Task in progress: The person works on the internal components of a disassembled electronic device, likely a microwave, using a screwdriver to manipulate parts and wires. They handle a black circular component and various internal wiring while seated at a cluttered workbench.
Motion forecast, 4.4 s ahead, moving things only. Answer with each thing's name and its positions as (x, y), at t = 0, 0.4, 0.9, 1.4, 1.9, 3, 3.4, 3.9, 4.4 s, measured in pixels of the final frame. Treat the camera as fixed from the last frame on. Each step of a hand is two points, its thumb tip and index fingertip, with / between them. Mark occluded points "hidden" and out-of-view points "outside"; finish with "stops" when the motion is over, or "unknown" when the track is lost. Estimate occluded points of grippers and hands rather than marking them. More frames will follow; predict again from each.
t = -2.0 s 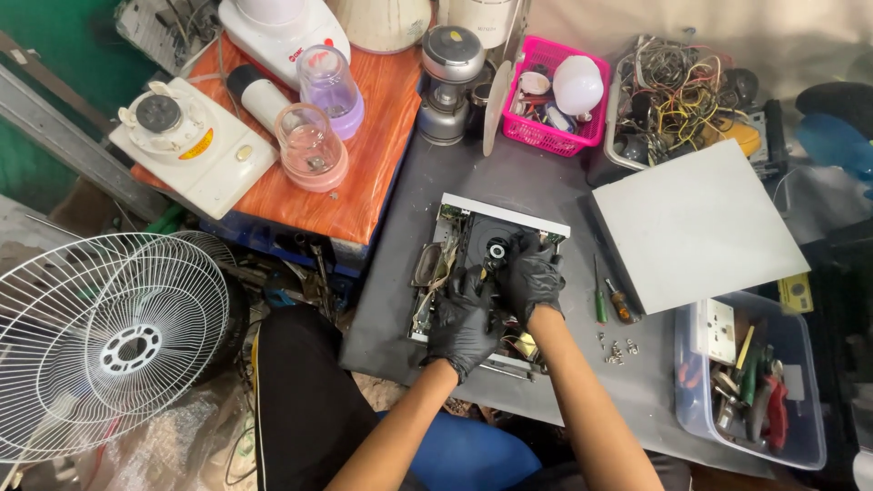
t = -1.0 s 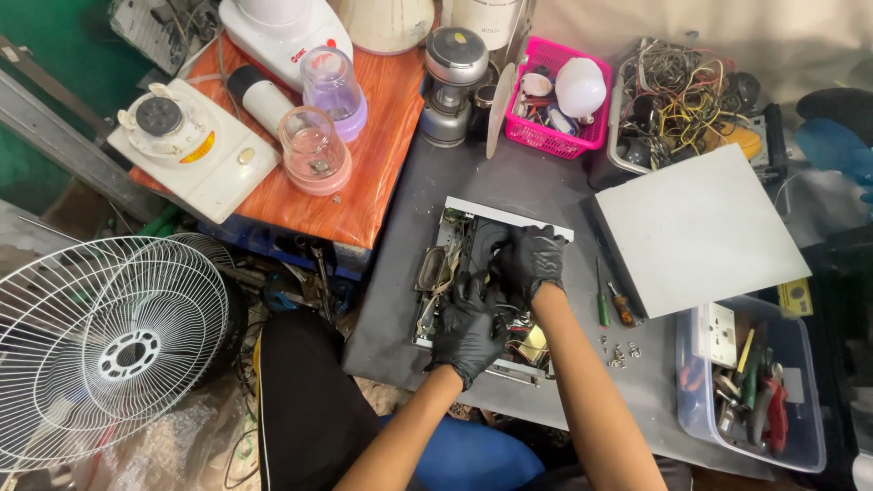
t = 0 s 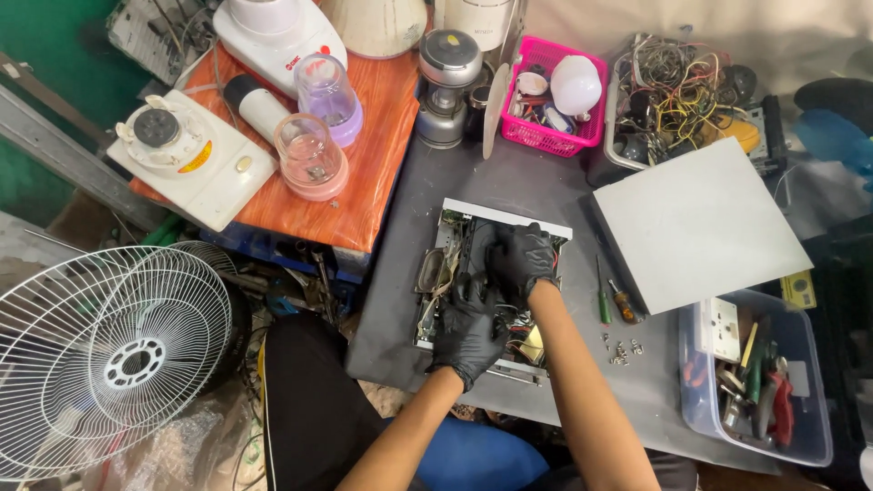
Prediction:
black cloth: (491, 256) (490, 256) (497, 260) (509, 275) (501, 264) (492, 266) (489, 267) (490, 269) (515, 274)
left hand: (500, 328)/(496, 291) (500, 328)/(496, 289) (501, 325)/(496, 287) (501, 324)/(495, 287) (502, 327)/(496, 288) (501, 328)/(490, 299) (504, 328)/(492, 300) (502, 327)/(492, 306) (477, 316)/(465, 269)
right hand: (496, 250)/(498, 243) (494, 248)/(490, 240) (497, 248)/(498, 243) (500, 262)/(515, 266) (500, 248)/(507, 249) (486, 281)/(481, 276) (491, 288)/(485, 282) (487, 284)/(479, 277) (520, 285)/(534, 243)

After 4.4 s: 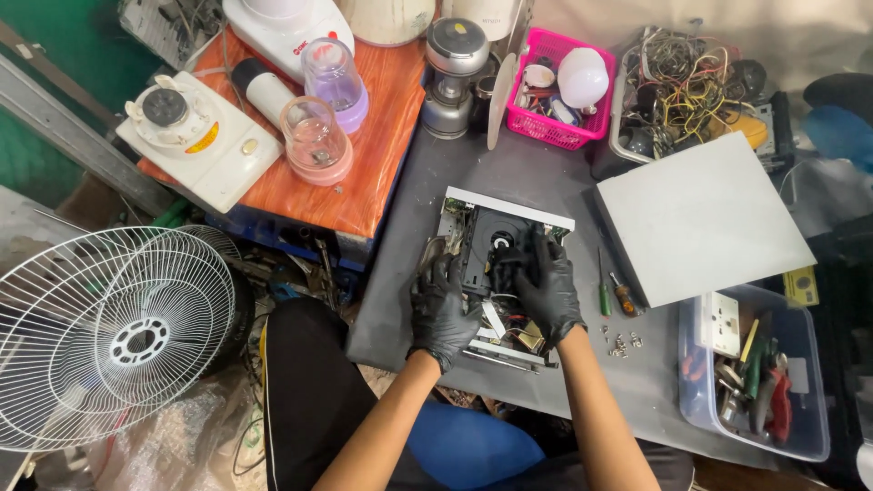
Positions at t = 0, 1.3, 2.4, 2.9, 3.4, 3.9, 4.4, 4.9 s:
black cloth: (513, 265) (485, 249) (499, 253) (488, 238) (501, 252) stops
left hand: (474, 305)/(462, 258) (475, 311)/(462, 275) stops
right hand: (517, 275)/(533, 234) (476, 262)/(483, 230) (508, 260)/(519, 227) (486, 252)/(496, 208) (494, 251)/(514, 222) (501, 254)/(519, 231) (499, 262)/(528, 242) (486, 257)/(507, 220)

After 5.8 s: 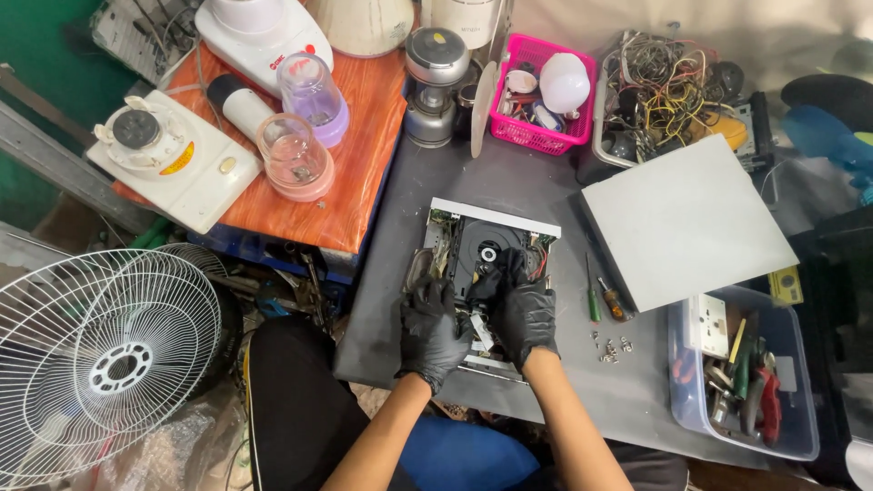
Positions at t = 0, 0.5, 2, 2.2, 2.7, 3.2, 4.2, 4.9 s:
black cloth: (492, 282) (493, 283) (471, 261) (469, 267) (483, 274) (476, 281) (481, 295) (481, 297)
right hand: (492, 310)/(513, 272) (500, 293)/(508, 260) (458, 270)/(462, 245) (458, 282)/(462, 256) (491, 280)/(510, 266) (488, 299)/(500, 262) (485, 315)/(501, 297) (489, 319)/(502, 295)

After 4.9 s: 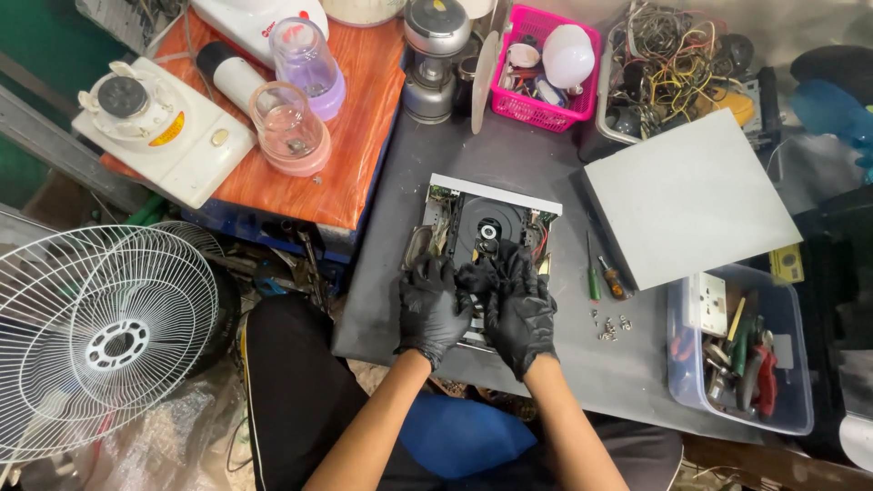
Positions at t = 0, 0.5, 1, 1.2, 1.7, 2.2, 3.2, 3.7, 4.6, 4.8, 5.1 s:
black cloth: (482, 276) (482, 277) (487, 279) (484, 274) (482, 274) (481, 274) (483, 271) (479, 271) (498, 261) (465, 246) (465, 237)
left hand: (460, 303)/(449, 265) (461, 302)/(450, 265) (461, 301)/(451, 267) (462, 300)/(451, 267) (462, 301)/(452, 267) (461, 301)/(451, 266) (460, 303)/(449, 266) (461, 302)/(450, 263) (459, 297)/(438, 254) (431, 274)/(438, 241) (441, 269)/(442, 244)
right hand: (490, 297)/(503, 273) (480, 308)/(501, 279) (483, 302)/(505, 285) (490, 284)/(510, 267) (489, 286)/(505, 262) (482, 289)/(499, 268) (490, 282)/(505, 258) (486, 287)/(499, 267) (514, 262)/(513, 251) (451, 289)/(450, 252) (446, 268)/(447, 241)

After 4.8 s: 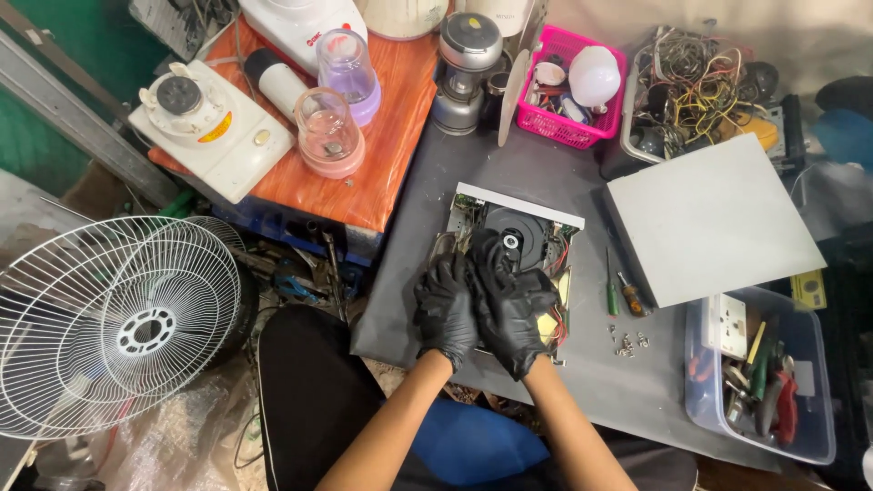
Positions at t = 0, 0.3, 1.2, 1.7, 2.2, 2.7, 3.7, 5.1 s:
black cloth: (488, 254) (488, 245) (489, 249) (489, 246) (492, 248) (498, 257) (519, 272) (509, 274)
left hand: (454, 279)/(463, 247) (465, 274)/(467, 250) (486, 295)/(469, 254) (488, 292)/(469, 257) (488, 303)/(469, 255) (488, 308)/(470, 259) (484, 306)/(473, 261) (485, 306)/(474, 268)
right hand: (473, 296)/(474, 259) (468, 275)/(471, 249) (478, 283)/(487, 269) (482, 280)/(487, 266) (483, 273)/(486, 254) (507, 261)/(500, 246) (519, 284)/(515, 272) (502, 295)/(491, 285)

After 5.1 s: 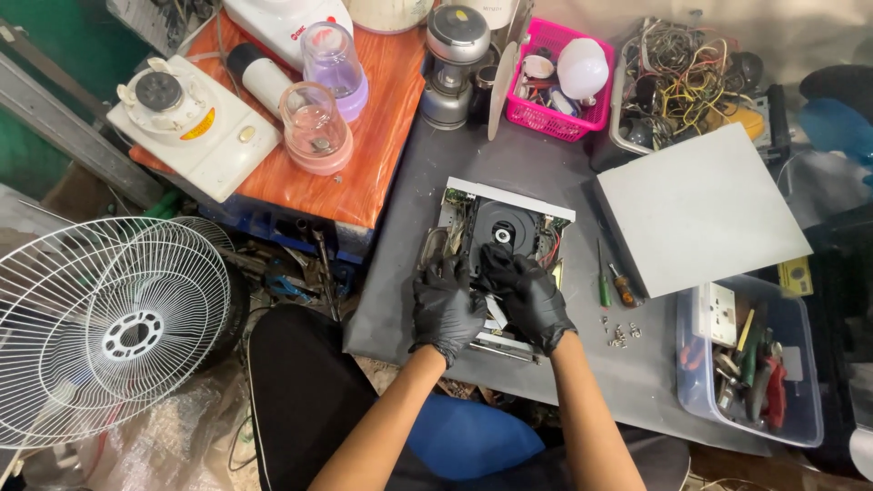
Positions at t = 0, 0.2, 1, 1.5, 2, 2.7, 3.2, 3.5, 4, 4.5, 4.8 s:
black cloth: (501, 267) (508, 277) (518, 280) (515, 278) (500, 275) (493, 279) (489, 277) (490, 270) (499, 276) (506, 282) (509, 285)
left hand: (477, 300)/(465, 262) (477, 302)/(462, 253) (501, 319)/(463, 244) (498, 318)/(464, 247) (497, 315)/(468, 247) (486, 315)/(460, 247) (486, 308)/(463, 246) (477, 310)/(462, 244) (492, 316)/(464, 238) (487, 312)/(471, 257) (491, 314)/(473, 257)
right hand: (494, 288)/(482, 278) (511, 298)/(503, 287) (537, 281)/(528, 263) (521, 259)/(518, 258) (497, 272)/(499, 272) (478, 299)/(476, 279) (480, 300)/(484, 283) (474, 285)/(499, 256) (502, 288)/(502, 276) (507, 303)/(501, 288) (518, 305)/(524, 295)

